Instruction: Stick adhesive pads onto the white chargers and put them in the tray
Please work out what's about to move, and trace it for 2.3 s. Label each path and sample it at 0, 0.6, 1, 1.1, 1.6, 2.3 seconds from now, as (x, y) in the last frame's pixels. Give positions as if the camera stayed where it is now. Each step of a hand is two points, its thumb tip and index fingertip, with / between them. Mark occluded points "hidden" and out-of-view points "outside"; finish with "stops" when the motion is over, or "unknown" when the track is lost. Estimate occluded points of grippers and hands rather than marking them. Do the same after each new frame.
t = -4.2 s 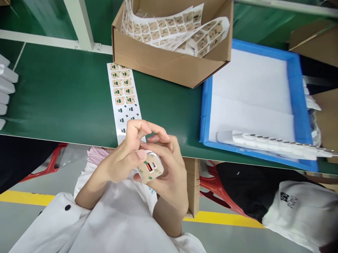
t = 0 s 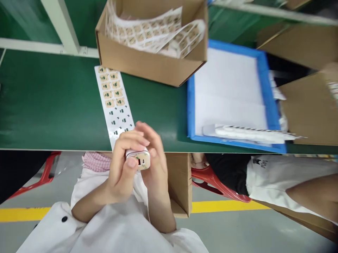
white charger: (138, 159) (219, 129) (208, 124) (204, 124) (201, 127) (201, 127)
white backing sheet of adhesive pads: (116, 109) (116, 109) (121, 112) (118, 114) (119, 120) (125, 131)
left hand: (139, 156)/(149, 150) (167, 145)/(178, 133) (134, 128)/(136, 123) (119, 125)/(120, 117) (114, 130)/(114, 118) (113, 125)/(116, 114)
right hand: (154, 145)/(140, 126) (212, 132)/(224, 112) (215, 127)/(200, 115) (217, 128)/(199, 116) (126, 112)/(122, 100) (118, 123)/(115, 117)

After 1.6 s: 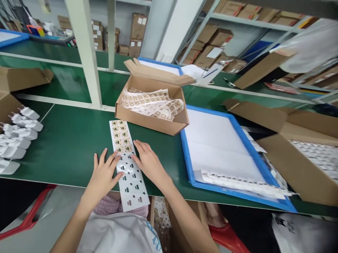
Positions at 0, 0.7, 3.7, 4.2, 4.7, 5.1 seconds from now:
white charger: (9, 167) (9, 167) (135, 195) (151, 192) (151, 178) (152, 186)
tan adhesive pad: hidden hidden hidden (196, 194) (173, 193) (166, 192)
white backing sheet of adhesive pads: (127, 162) (131, 173) (122, 156) stops
left hand: (121, 170)/(121, 158) (120, 165)/(124, 155) (149, 219)/(136, 179) (159, 192)/(155, 182) (157, 179)/(156, 167) (158, 191)/(166, 180)
right hand: (133, 156)/(131, 145) (125, 164)/(123, 157) unknown

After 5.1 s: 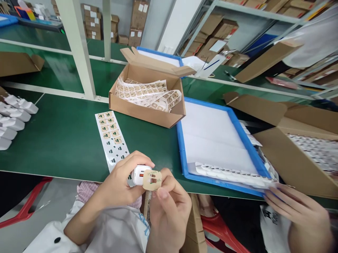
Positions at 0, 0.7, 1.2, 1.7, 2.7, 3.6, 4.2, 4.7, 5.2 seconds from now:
white charger: (140, 175) (140, 189) (137, 192) (139, 190) (140, 191) (142, 190) (140, 188) (137, 183) (139, 177)
tan adhesive pad: (152, 180) (148, 194) (148, 199) (149, 198) (147, 198) (147, 197) (145, 194) (137, 185) (140, 178)
left hand: (147, 181)/(155, 169) (155, 217)/(157, 185) (153, 214)/(157, 190) (153, 203)/(159, 189) (153, 203)/(160, 191) (151, 204)/(159, 188) (152, 202)/(157, 187) (132, 191)/(148, 179) (124, 192)/(146, 163)
right hand: (159, 186)/(158, 203) (155, 199)/(153, 217) (156, 208)/(153, 220) (157, 208)/(152, 221) (153, 204)/(153, 221) (152, 202)/(152, 219) (148, 199)/(150, 216) (129, 185)/(145, 177) (128, 171)/(141, 173)

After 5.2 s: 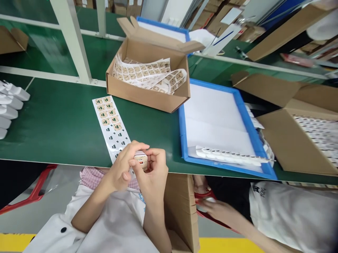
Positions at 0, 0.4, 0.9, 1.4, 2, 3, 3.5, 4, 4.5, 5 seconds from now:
white charger: (140, 160) (140, 158) (138, 160) (153, 162) (281, 163) (282, 169) (282, 169) (282, 169) hidden hidden
tan adhesive pad: (141, 162) (140, 159) (138, 161) (151, 171) hidden hidden hidden hidden hidden hidden
white backing sheet of adhesive pads: (114, 132) (114, 132) (114, 132) (114, 132) (114, 132) (114, 132) (119, 139) (121, 148) stops
left hand: (126, 175)/(147, 147) (131, 170)/(146, 143) (139, 158)/(145, 150) (151, 160)/(160, 154) (163, 146)/(163, 147) (211, 156)/(214, 143) (112, 130)/(110, 116) (114, 137)/(114, 124) (115, 138)/(116, 128) (120, 141)/(117, 124)
right hand: (129, 155)/(142, 157) (143, 148)/(148, 157) (154, 145)/(149, 157) (175, 174)/(148, 146) (294, 155)/(296, 158) outside (134, 143)/(127, 139) (122, 132)/(117, 127) (124, 128)/(120, 131) (133, 133)/(129, 140)

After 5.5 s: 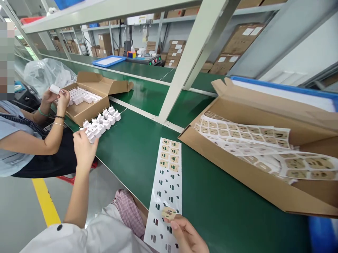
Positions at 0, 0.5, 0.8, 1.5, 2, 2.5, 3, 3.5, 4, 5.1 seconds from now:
white charger: (89, 136) (113, 153) (204, 228) (202, 223) (206, 216) (199, 227) (216, 252) outside outside outside
left hand: (99, 138)/(90, 129) (112, 153)/(108, 145) (205, 243)/(188, 206) (223, 241)/(213, 227) (221, 232)/(209, 202) (206, 241)/(210, 225) outside outside outside outside

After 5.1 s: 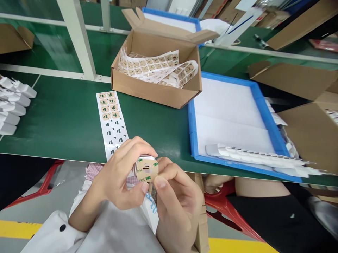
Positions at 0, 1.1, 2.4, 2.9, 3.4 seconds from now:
white charger: (144, 167) (147, 165) (147, 164) (148, 159) (145, 156)
tan adhesive pad: (147, 169) (149, 168) (148, 166) (148, 161) (146, 157)
left hand: (159, 184)/(158, 161) (163, 187)/(161, 161) (159, 182)/(162, 159) (154, 170)/(162, 152) (148, 167)/(156, 149)
right hand: (157, 173)/(156, 191) (156, 171)/(156, 190) (153, 169)/(155, 187) (152, 168)/(154, 179) (162, 158)/(169, 161)

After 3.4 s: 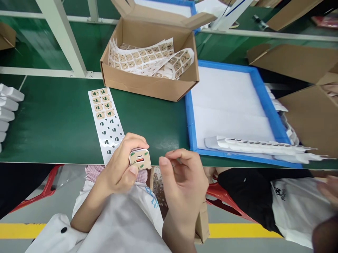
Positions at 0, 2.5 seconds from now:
white charger: (139, 158) (131, 154)
tan adhesive pad: (140, 160) (123, 153)
left hand: (142, 170)/(151, 149) (129, 154)/(132, 146)

